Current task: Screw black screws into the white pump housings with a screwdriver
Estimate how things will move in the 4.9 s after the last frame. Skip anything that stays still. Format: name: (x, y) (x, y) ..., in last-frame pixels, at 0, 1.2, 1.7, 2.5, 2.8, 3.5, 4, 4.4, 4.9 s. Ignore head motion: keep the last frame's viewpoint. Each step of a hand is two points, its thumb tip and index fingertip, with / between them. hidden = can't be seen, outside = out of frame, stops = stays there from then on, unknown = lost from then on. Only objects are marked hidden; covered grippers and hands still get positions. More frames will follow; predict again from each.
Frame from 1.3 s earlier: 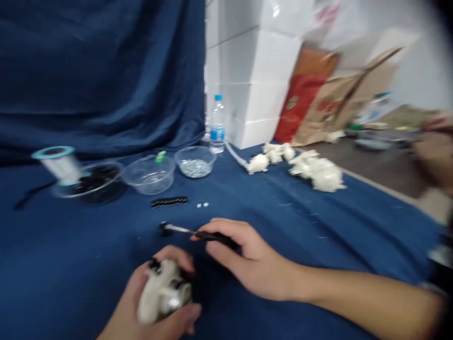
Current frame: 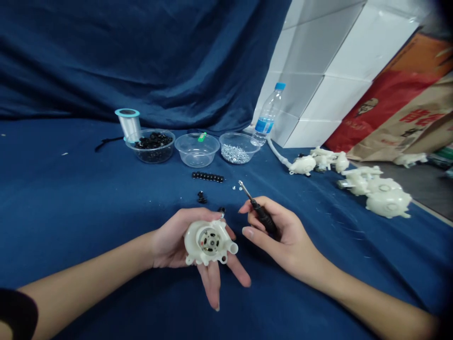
white pump housing with motor: (209, 242) (209, 277) (207, 275) (207, 272) (208, 272) (215, 262) (216, 259) (216, 259) (224, 242)
black-handled screwdriver: (259, 211) (256, 214) (255, 213) (256, 214) (255, 214) (262, 214) (261, 219) (252, 223) (282, 186)
left hand: (221, 212)/(237, 244) (237, 245)/(237, 292) (234, 242)/(232, 297) (234, 241)/(236, 298) (234, 241)/(238, 298) (230, 225)/(243, 278) (232, 219)/(247, 251) (240, 223)/(247, 248) (257, 244)/(246, 233)
right hand: (243, 225)/(241, 215) (241, 225)/(241, 220) (241, 225)/(240, 221) (241, 224)/(240, 221) (241, 224)/(240, 220) (239, 240)/(264, 236) (229, 266)/(264, 245) (225, 256)/(254, 247) (271, 190)/(272, 203)

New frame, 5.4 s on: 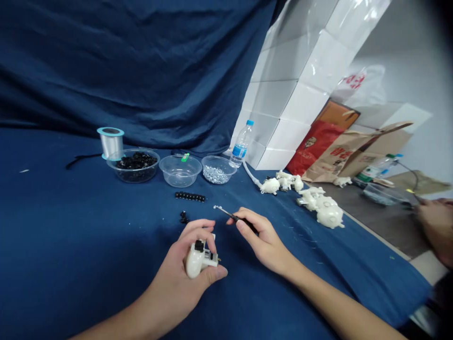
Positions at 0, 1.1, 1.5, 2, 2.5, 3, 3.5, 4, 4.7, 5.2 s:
white pump housing with motor: (200, 259) (188, 244) (188, 250) (198, 265) (198, 265) (192, 260) (186, 249) (189, 250) stops
black-handled screwdriver: (239, 220) (228, 257) (234, 242) (232, 240) (232, 243) (226, 247) (224, 246) (223, 251) (221, 254) (224, 256)
left hand: (228, 265)/(213, 255) (187, 214)/(193, 226) (189, 216)/(197, 226) (200, 226)/(203, 237) (201, 228)/(205, 241) (214, 254)/(205, 242) (208, 252)/(210, 220) (202, 253)/(204, 232) (203, 258)/(202, 236) (199, 254)/(208, 222)
right hand: (235, 219)/(228, 225) (228, 256)/(221, 250) (233, 244)/(225, 235) (237, 242)/(226, 238) (236, 245)/(226, 239) (229, 252)/(221, 240) (223, 253)/(220, 251) (220, 256)/(215, 253) (221, 259)/(215, 258) (223, 258)/(216, 255)

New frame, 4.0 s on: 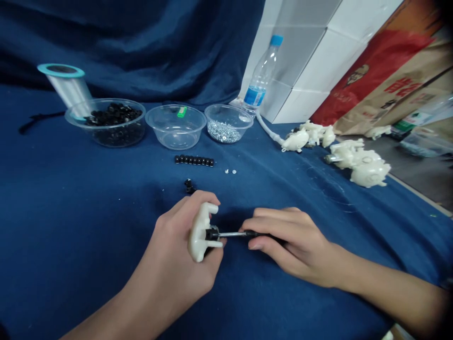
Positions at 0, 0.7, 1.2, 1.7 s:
white pump housing with motor: (202, 232) (203, 231) (206, 234) (215, 248)
black-handled screwdriver: (251, 234) (250, 238) (255, 242) (263, 257)
left hand: (220, 234)/(222, 208) (222, 240)/(219, 214) (217, 236)/(226, 196) (210, 251)/(231, 218)
right hand: (249, 242)/(239, 236) (250, 246)/(240, 242) (255, 247)/(242, 239) (267, 258)/(261, 276)

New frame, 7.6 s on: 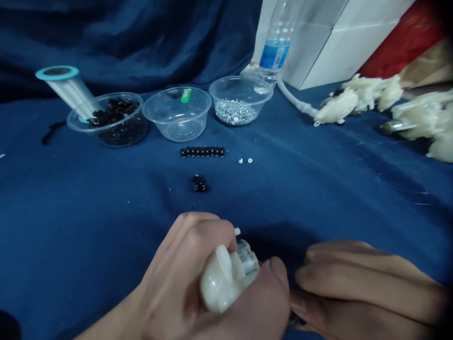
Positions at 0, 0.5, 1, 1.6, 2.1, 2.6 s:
white pump housing with motor: hidden (225, 279) (223, 257) (230, 240) stops
black-handled screwdriver: (294, 318) (300, 307) (292, 256) (298, 212) (295, 219) (318, 213)
right hand: (281, 301)/(295, 300) (300, 295)/(294, 306) (297, 251)/(286, 255) (292, 213)/(275, 210) (287, 221)/(273, 215) (303, 221)/(285, 222)

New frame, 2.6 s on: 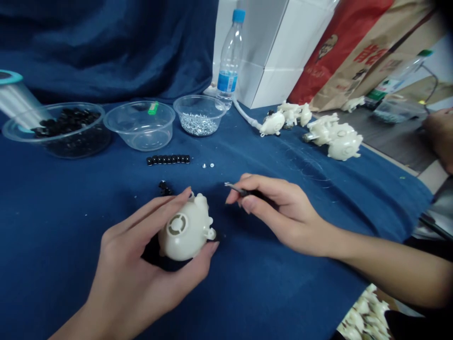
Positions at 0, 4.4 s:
white pump housing with tube: (273, 123) (296, 115)
right hand: (240, 202)/(227, 203) (286, 124)/(297, 132)

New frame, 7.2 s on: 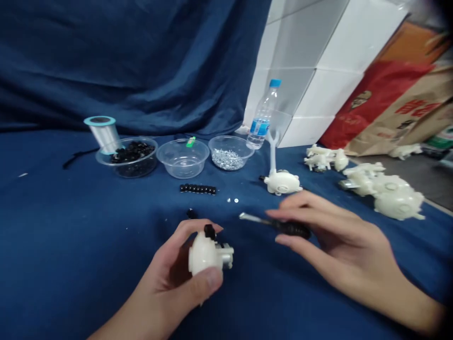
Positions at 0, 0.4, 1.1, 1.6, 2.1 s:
white pump housing with motor: (208, 258) (210, 273) (203, 274) (209, 283) (199, 274)
black-handled screwdriver: (277, 225) (265, 243) (268, 258) (263, 275) (260, 272)
left hand: (227, 261)/(220, 229) (224, 263)/(224, 241) (241, 270)/(225, 257) (243, 294)/(222, 262) (234, 293)/(217, 251)
right hand: (280, 234)/(268, 216) (273, 248)/(260, 239) (274, 264)/(263, 256) (275, 277)/(257, 277) (276, 274)/(256, 273)

